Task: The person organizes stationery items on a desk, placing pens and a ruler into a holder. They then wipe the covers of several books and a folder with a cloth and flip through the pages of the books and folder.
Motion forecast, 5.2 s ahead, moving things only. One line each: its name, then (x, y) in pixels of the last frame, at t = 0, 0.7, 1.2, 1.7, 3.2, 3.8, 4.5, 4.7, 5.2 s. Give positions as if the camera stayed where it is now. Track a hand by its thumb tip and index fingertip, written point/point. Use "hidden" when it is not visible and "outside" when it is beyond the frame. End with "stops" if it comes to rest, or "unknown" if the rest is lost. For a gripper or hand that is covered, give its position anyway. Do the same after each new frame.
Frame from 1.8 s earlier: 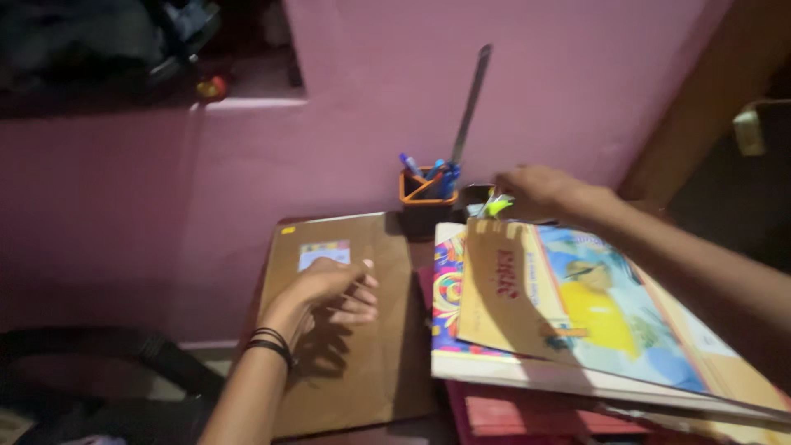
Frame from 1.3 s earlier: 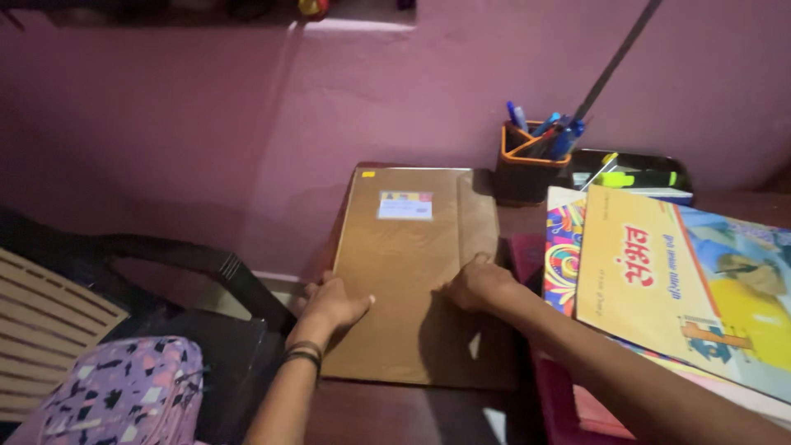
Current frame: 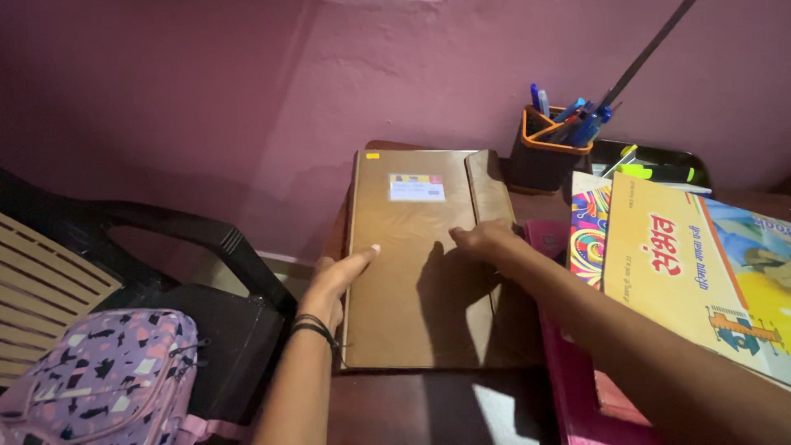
brown document folder: (433, 257) (417, 244) (563, 159) outside outside outside (781, 331) (747, 321) (759, 338)
light green cloth: hidden hidden hidden hidden outside outside (708, 256) (663, 236) (639, 244)
left hand: (376, 252)/(340, 263) (378, 192)/(322, 209) (380, 18)/(370, 77) (568, 133)/(523, 155) outside outside (564, 187)/(538, 151) (535, 240)/(504, 190) (535, 230)/(530, 201)
right hand: (454, 229)/(478, 246) (484, 219)/(482, 257) (604, 45)/(604, 111) outside outside outside (703, 182)/(658, 138) (637, 309)/(606, 261) (589, 274)/(582, 237)

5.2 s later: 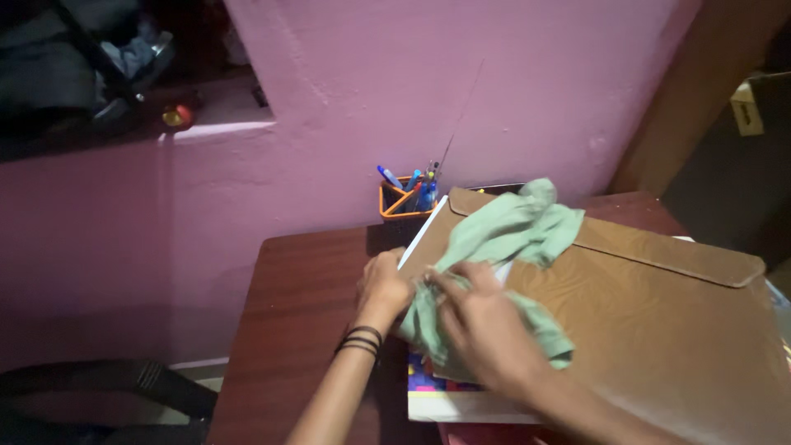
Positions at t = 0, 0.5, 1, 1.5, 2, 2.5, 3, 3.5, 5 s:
brown document folder: (593, 324) (583, 319) (582, 329) (579, 320) (567, 322) (571, 307) (587, 321) (588, 321) (682, 160)
light green cloth: (488, 272) (656, 299) (601, 274) (539, 264) (555, 260) (515, 336) (632, 288) (578, 284) outside
left hand: (419, 277)/(412, 252) (427, 264)/(408, 256) (411, 269)/(398, 251) (405, 270)/(396, 250) (375, 274)/(379, 260) (421, 275)/(340, 275) (434, 274)/(383, 262) (425, 262)/(374, 259) (493, 159)/(462, 167)
right hand: (451, 311)/(441, 280) (630, 308)/(636, 266) (602, 275)/(586, 223) (482, 269)/(479, 219) (563, 254)/(551, 197) (544, 396)/(486, 314) (558, 329)/(577, 277) (487, 347)/(514, 263) outside

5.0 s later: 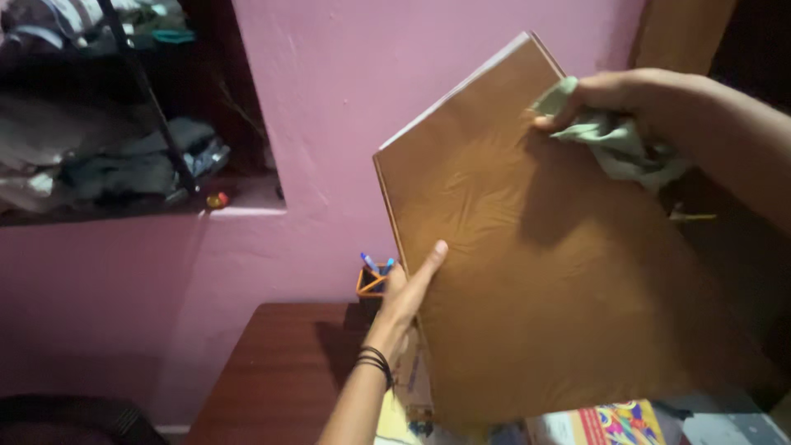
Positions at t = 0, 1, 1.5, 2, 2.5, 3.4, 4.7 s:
brown document folder: (550, 260) (488, 378) (479, 381) (488, 389) (489, 387) (475, 378) (501, 290)
light green cloth: (606, 133) (492, 289) (460, 381) (434, 358) (509, 352) (587, 358) (637, 364)
left hand: (441, 247)/(430, 252) (409, 323)/(391, 332) (392, 326)/(384, 338) (385, 327)/(386, 347) (387, 324)/(387, 342) (386, 321)/(375, 332) (566, 204)/(512, 199)
right hand: (548, 126)/(553, 135) (484, 248)/(468, 220) (422, 403)/(409, 351) (416, 380)/(409, 332) (505, 344)/(492, 303) (567, 313)/(564, 295) (495, 159)/(503, 157)

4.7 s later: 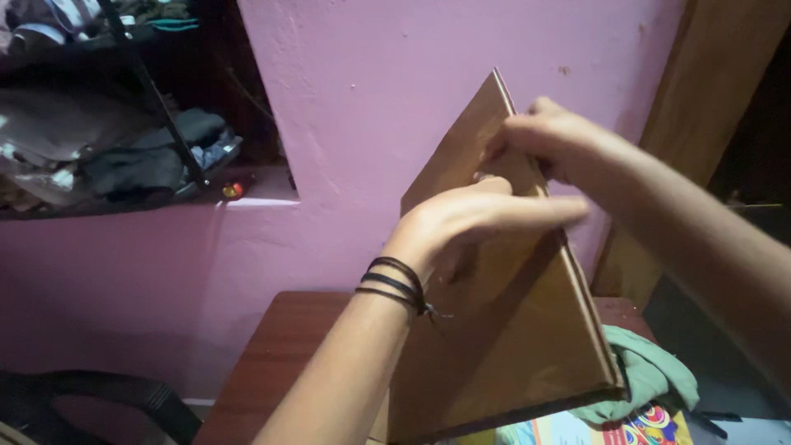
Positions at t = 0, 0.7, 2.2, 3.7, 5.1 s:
brown document folder: (494, 284) (467, 300) (502, 251) (503, 392) (430, 370)
left hand: (558, 193)/(508, 188) (419, 195)/(421, 196) (408, 197)/(385, 223) (561, 407)/(549, 351) (286, 301)/(292, 263)
right hand: (492, 144)/(503, 142) (442, 174)/(458, 171) (523, 160)/(577, 117) (594, 339)/(597, 323) (552, 351)/(576, 342)

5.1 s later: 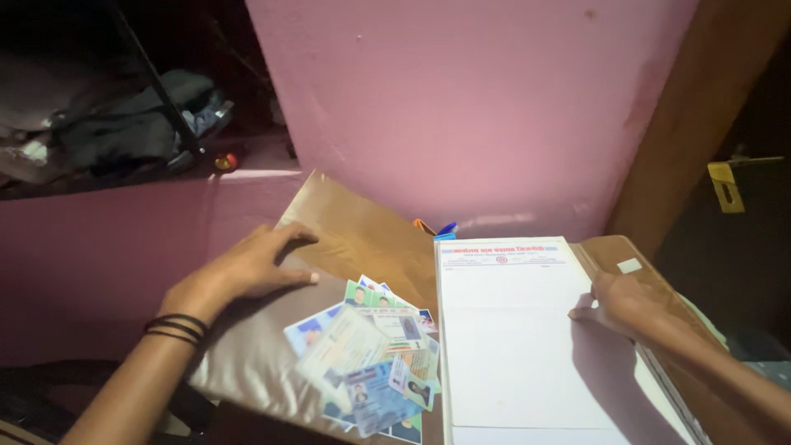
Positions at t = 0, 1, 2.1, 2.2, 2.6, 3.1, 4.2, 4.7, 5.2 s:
brown document folder: (457, 340) (487, 357) (490, 350) (490, 350) (494, 345) (495, 342) stops
left hand: (303, 282)/(303, 240) (503, 257)/(484, 284) (511, 292)/(488, 303) (534, 288)/(503, 301) (542, 296)/(524, 311) (413, 285)/(409, 280) (436, 266)/(430, 270) (441, 272)/(465, 255) (527, 298)/(507, 295)
right hand: (574, 312)/(596, 301) (509, 229)/(490, 263) (558, 287)/(570, 279) (560, 274)/(566, 275) (539, 280)/(545, 270) (575, 314)/(582, 284) (571, 286)/(579, 298) (545, 264)/(562, 287) (536, 270)/(538, 280)

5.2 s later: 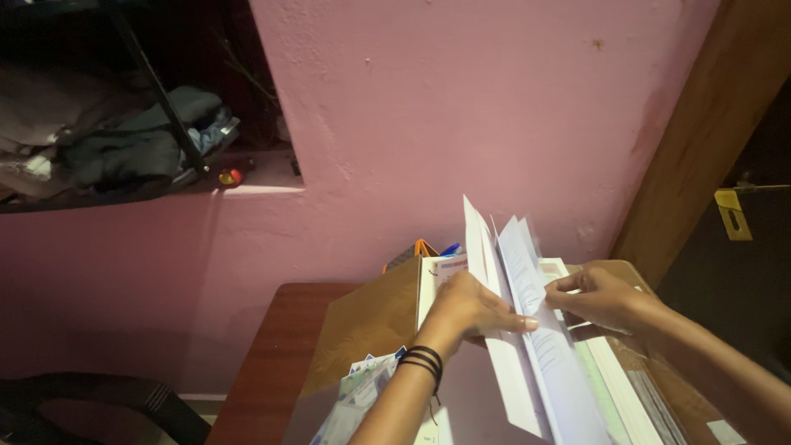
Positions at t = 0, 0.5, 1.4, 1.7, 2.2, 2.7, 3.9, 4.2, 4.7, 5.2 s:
brown document folder: (501, 368) (480, 366) (475, 365) (502, 363) (499, 373) (503, 370) (501, 366) (507, 360) (504, 373) (497, 374)
left hand: (532, 328)/(511, 322) (356, 278)/(340, 278) (341, 270)/(321, 273) (443, 274)/(447, 232) (442, 300)/(429, 255) (454, 308)/(470, 295) (400, 290)/(381, 280) (426, 281)/(412, 239) (436, 289)/(425, 241) (423, 291)/(441, 276)
right hand: (541, 298)/(542, 308) (569, 317)/(577, 327) (586, 339)/(577, 293) (522, 263)/(524, 259) (573, 328)/(576, 335) (581, 305)/(585, 310) (592, 322)/(588, 319) (543, 283)/(546, 278) (540, 298)/(541, 308) (579, 316)/(589, 338)

